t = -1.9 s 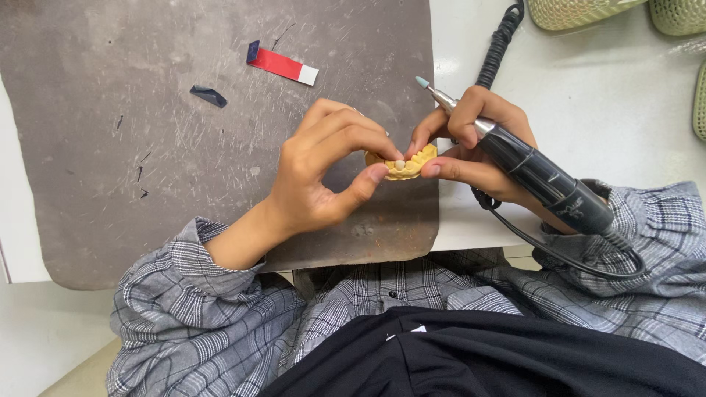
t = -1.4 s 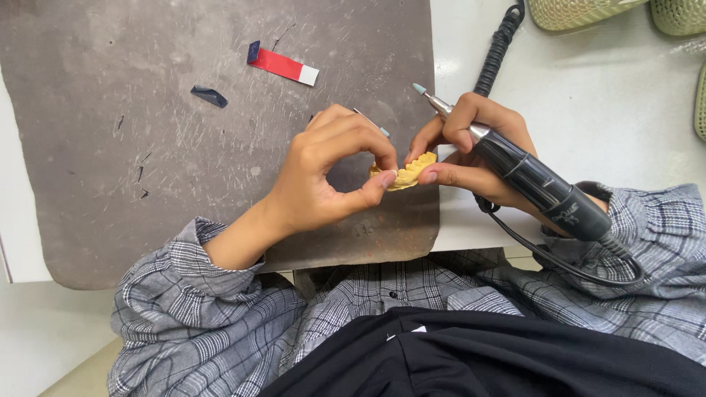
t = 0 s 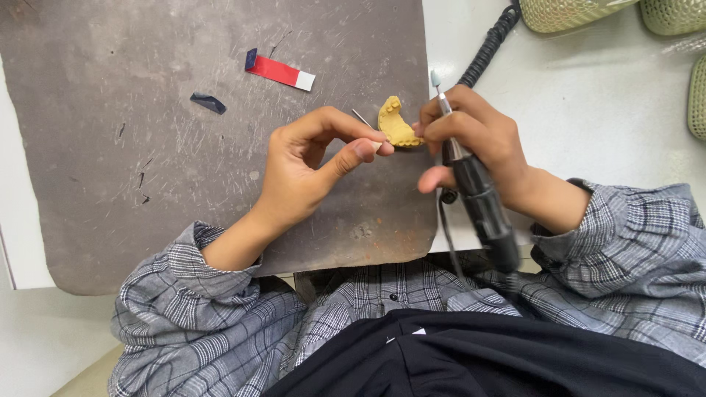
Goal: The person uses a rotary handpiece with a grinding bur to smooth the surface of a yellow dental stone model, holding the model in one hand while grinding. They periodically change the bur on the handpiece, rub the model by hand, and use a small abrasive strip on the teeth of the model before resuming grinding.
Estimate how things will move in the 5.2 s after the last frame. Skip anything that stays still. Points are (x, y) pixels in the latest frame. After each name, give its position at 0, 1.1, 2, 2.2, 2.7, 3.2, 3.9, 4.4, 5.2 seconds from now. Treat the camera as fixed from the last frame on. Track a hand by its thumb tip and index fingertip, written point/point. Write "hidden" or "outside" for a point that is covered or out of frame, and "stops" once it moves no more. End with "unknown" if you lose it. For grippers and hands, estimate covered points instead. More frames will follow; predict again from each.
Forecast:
black corded rotary handpiece: (475, 187) (517, 215) (510, 219) (514, 216) (518, 215) (525, 207) (520, 210) (518, 209) (538, 182)
small white dental crown: (376, 146) (386, 165) (388, 166) (390, 165) (392, 164) (393, 162) stops
left hand: (368, 149)/(374, 138) (379, 172)/(375, 157) (383, 178)/(373, 164) (383, 178)/(376, 163) (386, 177)/(379, 162) (385, 176)/(377, 161) (385, 175)/(375, 161) (386, 175)/(376, 161) (388, 165)/(382, 153)
right hand: (411, 189)/(425, 136) (440, 189)/(435, 174) (432, 188)/(423, 187) (434, 183)/(426, 183) (437, 183)/(428, 183) (444, 183)/(438, 176) (435, 187)/(430, 181) (435, 188)/(430, 177) (492, 149)/(455, 143)

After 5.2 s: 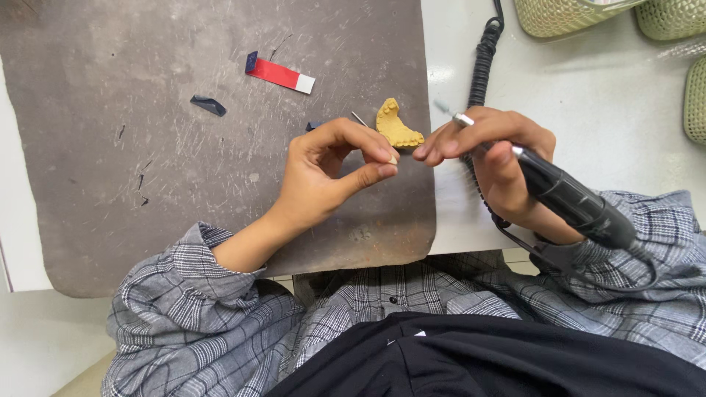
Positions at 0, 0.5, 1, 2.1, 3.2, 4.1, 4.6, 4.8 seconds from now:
yellow dental stone model: (394, 127) (394, 127) (401, 127) (464, 97) (623, 16) (704, 14) outside outside
black corded rotary handpiece: (552, 187) (505, 207) (512, 160) (592, 128) outside outside outside outside
small white dental crown: (393, 161) (409, 160) hidden hidden (592, 28) (636, 45) outside outside
left hand: (389, 169)/(383, 156) (400, 171)/(402, 156) (390, 162)/(390, 120) (463, 127)/(448, 87) (566, 71)/(561, 10) (629, 99)/outside outside outside
right hand: (501, 151)/(460, 145) (422, 162)/(452, 160) (420, 133)/(452, 125) (476, 104)/(512, 89) (604, 50)/(674, 17) (646, 91)/outside outside outside

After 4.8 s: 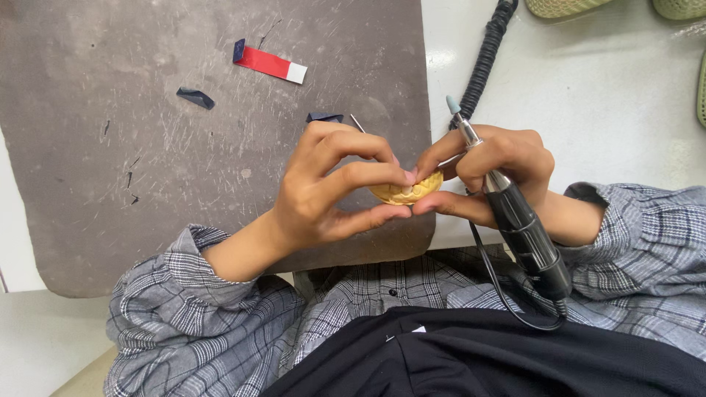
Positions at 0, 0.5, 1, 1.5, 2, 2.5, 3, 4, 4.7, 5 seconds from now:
yellow dental stone model: (406, 191) (403, 197) (408, 196) (415, 187) (406, 176) (398, 174) (393, 141) (389, 143) (353, 120) (352, 138)
black corded rotary handpiece: (515, 218) (524, 214) (525, 216) (520, 219) (495, 222) (484, 242) (467, 198) (427, 85) (414, 104) (414, 104)
left hand: (406, 211)/(401, 174) (412, 220)/(401, 177) (407, 217)/(401, 181) (401, 198)/(398, 179) (393, 190)/(390, 174) (393, 205)/(396, 194) (380, 170)/(378, 154) (414, 157)/(383, 98) (329, 136)/(324, 60) (283, 112)/(276, 99)
right hand: (425, 207)/(465, 184) (429, 207)/(470, 181) (430, 212)/(472, 181) (423, 213)/(471, 185) (417, 205)/(462, 187) (438, 200)/(463, 214) (402, 171)/(434, 164) (436, 38)/(415, 31) (373, 97)/(359, 62) (364, 120)/(359, 107)

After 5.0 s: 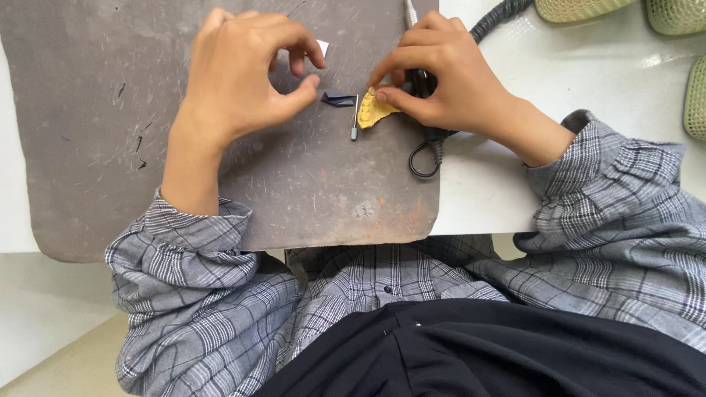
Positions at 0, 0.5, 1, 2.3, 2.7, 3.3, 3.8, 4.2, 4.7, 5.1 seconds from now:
yellow dental stone model: (375, 108) (374, 113) (393, 127) (393, 127) (393, 127) (393, 127) (393, 127) (380, 130) stops
small dark blue strip: (338, 100) (343, 84) (373, 81) (366, 74) (364, 79) (370, 84) (376, 90) (375, 98) stops
left hand: (310, 83)/(306, 70) (330, 85)/(326, 69) (366, 81)/(363, 69) unknown
right hand: (384, 98)/(380, 84) (377, 100)/(382, 94) (384, 99)/(390, 79) (394, 73)/(395, 71) (393, 78)/(394, 75) (394, 87)/(397, 79) (404, 86)/(402, 82) (403, 96)/(401, 88) (398, 101)/(400, 92) (396, 100)/(397, 91)

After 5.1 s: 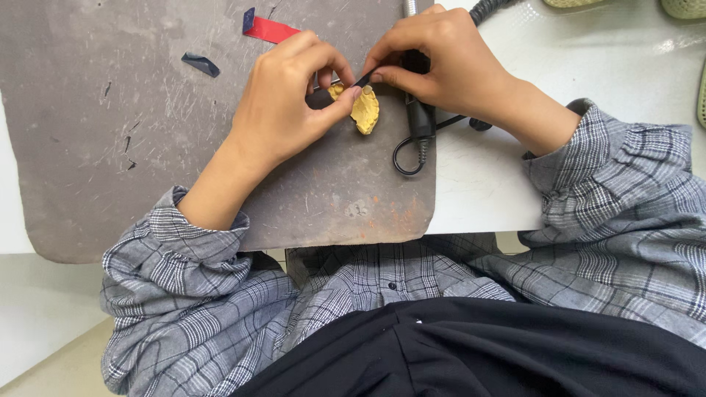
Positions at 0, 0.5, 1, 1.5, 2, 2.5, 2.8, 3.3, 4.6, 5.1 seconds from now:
yellow dental stone model: (362, 107) (361, 106) (359, 106) (351, 109) (355, 114) (349, 108) (358, 111) (355, 115) (357, 171) (357, 177)
small dark blue strip: (364, 79) (360, 81) (361, 78) (357, 83) (357, 80) (357, 87) (357, 78) (337, 55) (300, 46) (300, 46)
left hand: (352, 92)/(341, 80) (352, 94)/(337, 82) (354, 94)/(339, 82) (346, 95)/(332, 80) (349, 102)/(330, 90) (353, 112)/(333, 80) (344, 91)/(333, 77) (324, 73)/(311, 58) (379, 219)/(349, 125) (376, 227)/(349, 126)
right hand: (378, 76)/(378, 66) (374, 81)/(375, 71) (373, 76)/(375, 69) (373, 82)/(363, 68) (364, 110)/(382, 89) (374, 93)/(377, 86) (369, 91)/(379, 88) (365, 101)/(377, 97) (414, 216)/(372, 140) (415, 225)/(368, 146)

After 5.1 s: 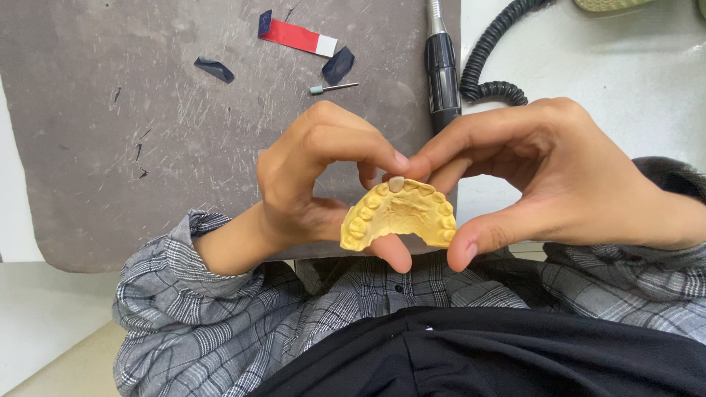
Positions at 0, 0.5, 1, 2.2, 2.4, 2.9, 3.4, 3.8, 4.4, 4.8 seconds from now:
yellow dental stone model: (398, 212) (396, 208) (383, 192) (398, 123) (397, 123) (404, 131) (421, 149) (422, 149) (425, 161) (428, 152)
small white dental crown: (396, 184) (395, 181) (402, 186) (396, 146) (395, 146) (405, 146) (425, 164) (422, 166) (423, 181) (417, 159)
left hand: (411, 259)/(387, 154) (413, 254)/(397, 155) (415, 214)/(374, 149) (407, 156)/(380, 100) (403, 155)/(380, 103) (406, 153)/(394, 111) (426, 174)/(415, 131) (425, 174)/(415, 136) (426, 187)/(417, 149) (411, 167)/(416, 144)
right hand: (457, 262)/(405, 173) (456, 262)/(408, 169) (418, 214)/(415, 148) (422, 122)/(437, 83) (425, 121)/(438, 85) (431, 138)/(445, 102) (441, 153)/(463, 122) (439, 152)/(464, 124) (436, 157)/(465, 136) (438, 166)/(457, 127)

